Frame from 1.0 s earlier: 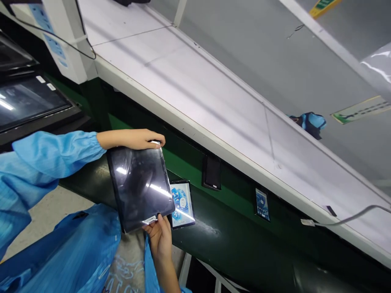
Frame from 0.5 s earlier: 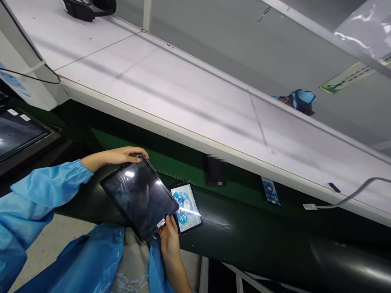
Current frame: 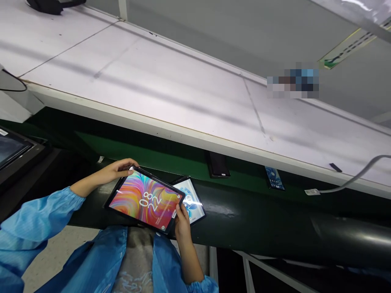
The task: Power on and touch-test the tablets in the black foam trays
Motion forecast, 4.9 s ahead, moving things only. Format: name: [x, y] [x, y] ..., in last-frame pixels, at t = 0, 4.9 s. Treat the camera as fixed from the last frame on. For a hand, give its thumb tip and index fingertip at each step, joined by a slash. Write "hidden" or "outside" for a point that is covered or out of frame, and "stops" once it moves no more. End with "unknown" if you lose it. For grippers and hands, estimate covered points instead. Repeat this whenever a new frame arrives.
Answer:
black tablet with colorful swirl lock screen: [145, 200] [178, 144]
right hand: [177, 204]/[176, 198] [105, 125]/[108, 128]

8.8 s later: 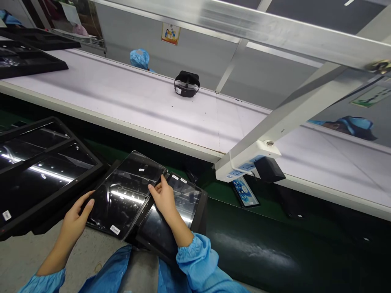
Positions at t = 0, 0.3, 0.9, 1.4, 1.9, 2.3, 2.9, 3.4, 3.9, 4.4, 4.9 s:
black tablet with fox lock screen: [126, 194] [127, 194] [126, 195] [133, 198] [133, 198] [134, 202] [133, 201] [135, 202] [143, 209] stops
left hand: [95, 199]/[94, 192] [94, 199]/[94, 191] [91, 196]/[95, 191] [97, 215]/[103, 206] [97, 212]/[101, 200] [104, 211]/[106, 198] [102, 214]/[106, 199] [103, 216]/[108, 205] [112, 223]/[115, 212] [114, 225]/[118, 213] [115, 224]/[119, 213]
right hand: [150, 185]/[160, 173] [150, 184]/[159, 172] [147, 201]/[151, 188] [156, 205]/[162, 190] [171, 183]/[176, 173] [153, 209]/[160, 192] [155, 211]/[159, 197] [157, 208]/[161, 197] [167, 196]/[167, 187] [164, 192]/[157, 189] [164, 196]/[158, 189]

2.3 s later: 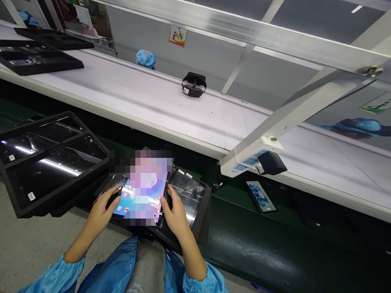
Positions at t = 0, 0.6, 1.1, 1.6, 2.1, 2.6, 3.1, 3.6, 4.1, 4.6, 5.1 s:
black tablet with fox lock screen: [144, 192] [142, 192] [144, 193] [152, 200] [153, 198] [152, 198] [152, 197] [152, 202] [153, 215] [147, 217] [153, 221]
left hand: [118, 197]/[119, 187] [116, 200]/[119, 188] [118, 201]/[121, 193] [125, 208]/[127, 200] [127, 210]/[130, 201] [128, 209]/[131, 201] [128, 212]/[130, 202] [125, 209]/[124, 199] [127, 227]/[128, 207] [127, 215]/[126, 211] [125, 224]/[128, 213]
right hand: [163, 198]/[168, 184] [165, 200]/[167, 189] [167, 197]/[169, 189] [176, 187]/[175, 179] [174, 182]/[167, 180] [173, 186]/[167, 181] [176, 182]/[173, 175] [181, 188]/[180, 184] [179, 196]/[175, 193] [170, 206]/[171, 198] [181, 224]/[182, 212]

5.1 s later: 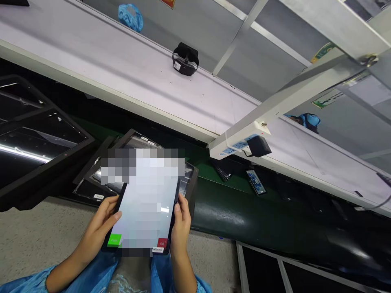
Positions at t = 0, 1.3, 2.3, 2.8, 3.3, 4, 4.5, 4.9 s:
black tablet with fox lock screen: [147, 203] [298, 255] [245, 207] [235, 187] [224, 168] stops
black tablet with purple lock screen and two stickers: hidden [168, 168] [168, 168] [168, 168] [168, 168] [130, 166] [132, 166] [130, 170]
left hand: [120, 209]/[120, 198] [247, 216]/[239, 219] unknown
right hand: [177, 203]/[177, 192] [277, 243]/[264, 232] [244, 200]/[237, 201] unknown

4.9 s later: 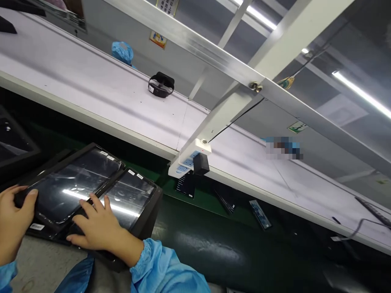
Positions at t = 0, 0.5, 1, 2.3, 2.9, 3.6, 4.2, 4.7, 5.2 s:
black tablet with purple lock screen and two stickers: [73, 182] [80, 183] [81, 180] [76, 185] stops
left hand: [38, 190]/[33, 186] [36, 188]/[34, 186] [36, 188]/[35, 183] [74, 195]/[82, 188] [71, 226]/[71, 222] [74, 240]/[74, 229] [54, 243]/[58, 233] [62, 232]/[65, 220] [55, 228]/[60, 217]
right hand: [66, 240]/[76, 218] [68, 238]/[78, 216] [87, 230]/[93, 211] [148, 210]/[157, 198] [121, 214]/[118, 207] [155, 202]/[157, 194] [154, 203]/[156, 195] [144, 213]/[142, 205] [122, 215]/[119, 206]

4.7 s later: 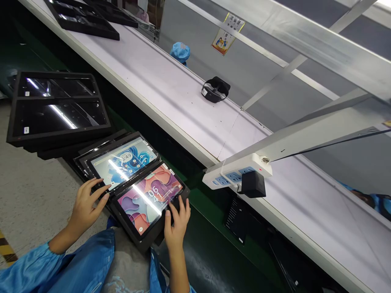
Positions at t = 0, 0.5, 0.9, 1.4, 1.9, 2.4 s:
right hand: [167, 211]/[167, 202] [150, 203]/[150, 194] [159, 210]/[157, 204] [156, 220]/[151, 213] [150, 229]/[147, 223] [157, 221]/[158, 218]

